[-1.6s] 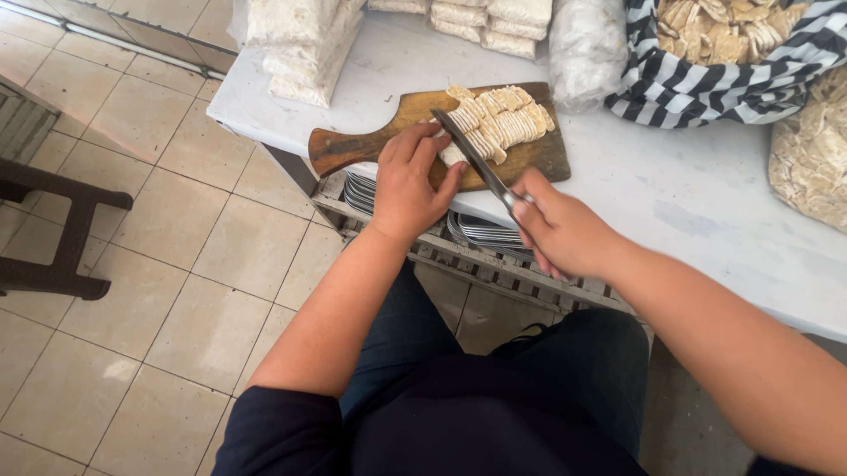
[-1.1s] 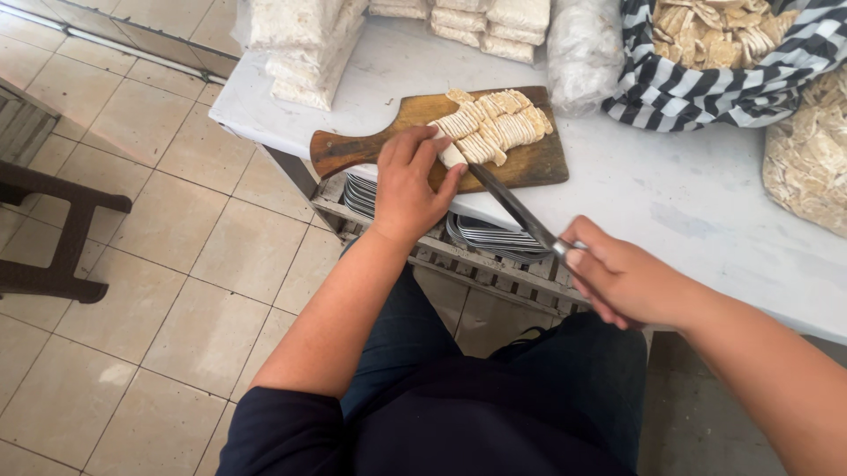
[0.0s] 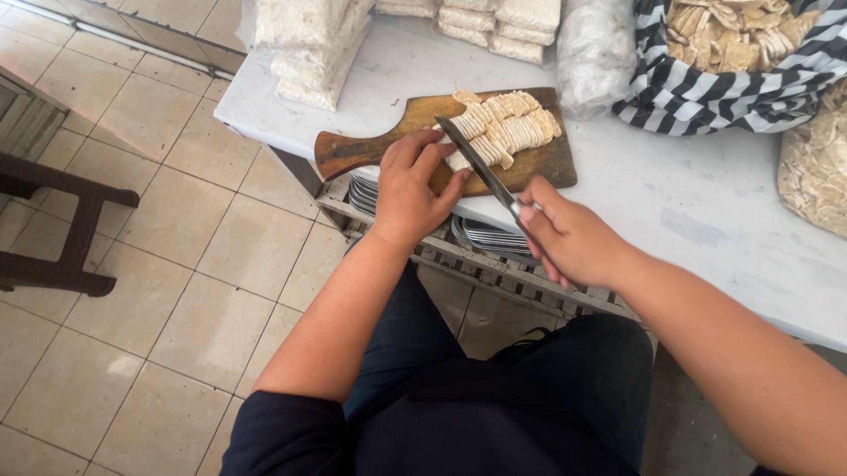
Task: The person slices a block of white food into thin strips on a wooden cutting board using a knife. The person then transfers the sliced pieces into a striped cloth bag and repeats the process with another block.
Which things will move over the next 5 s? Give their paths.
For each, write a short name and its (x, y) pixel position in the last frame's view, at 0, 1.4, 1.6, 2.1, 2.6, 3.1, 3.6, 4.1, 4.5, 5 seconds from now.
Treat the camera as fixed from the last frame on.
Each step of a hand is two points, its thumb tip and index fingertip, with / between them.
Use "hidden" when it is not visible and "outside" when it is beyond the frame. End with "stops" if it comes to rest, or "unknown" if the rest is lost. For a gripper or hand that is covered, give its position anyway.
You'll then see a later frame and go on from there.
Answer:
knife with wooden handle: (492, 182) (471, 166) (503, 205) (500, 198) (467, 165) (530, 221) (498, 196) (465, 164) (531, 229) (497, 196)
right hand: (523, 212)/(520, 216) (499, 196)/(499, 199) (528, 228)/(528, 234) (532, 235)/(530, 235) (497, 196)/(494, 194) (561, 251)/(561, 259) (529, 229)/(525, 228) (492, 193)/(492, 192) (560, 259)/(562, 262) (525, 233)/(524, 230)

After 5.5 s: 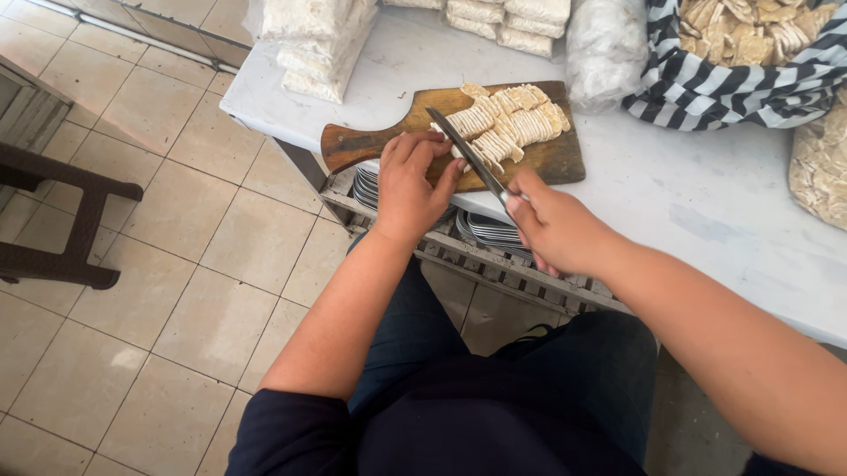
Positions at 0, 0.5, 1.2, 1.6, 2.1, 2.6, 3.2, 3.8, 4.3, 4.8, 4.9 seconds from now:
knife with wooden handle: (482, 171) (508, 202) (504, 195) (496, 189) (478, 169) (527, 204) (535, 160) (538, 108) (558, 119) (571, 124) (556, 125)
left hand: (460, 163)/(444, 151) (458, 159)/(442, 148) (456, 160)/(444, 149) (452, 157)/(443, 150) (451, 152)/(444, 149) (452, 150)/(444, 144) (475, 166)/(443, 140) (377, 178)/(380, 122) (385, 182)/(393, 132) (389, 189)/(397, 134) (389, 188)/(396, 133)
right hand: (509, 203)/(508, 204) (533, 231)/(536, 234) (533, 230)/(532, 227) (526, 222)/(525, 221) (506, 198)/(507, 199) (555, 231)/(563, 241) (572, 193)/(561, 197) (512, 175)/(541, 150) (529, 188)/(558, 163) (540, 193)/(568, 171) (523, 201)/(557, 168)

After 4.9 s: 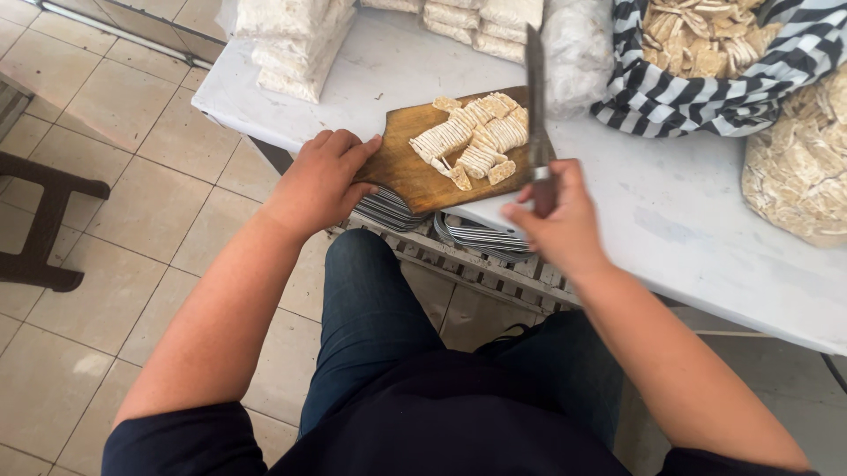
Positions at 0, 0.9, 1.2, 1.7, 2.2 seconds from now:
knife with wooden handle: (537, 132) (810, 112) (750, 66) (762, 30) (701, 97)
wooden cutting board: (447, 151) (589, 97) (731, 3) (738, 1) (521, 46)
sliced white tempeh: (474, 136) (604, 83) outside (797, 13) hidden
left hand: (371, 192)/(378, 137) (446, 133)/(468, 55) (601, 18)/outside outside (370, 60)/(352, 10)
right hand: (505, 207)/(538, 174) (772, 209)/(793, 187) (779, 138)/(771, 124) (777, 62)/(772, 60) (731, 161)/(730, 137)

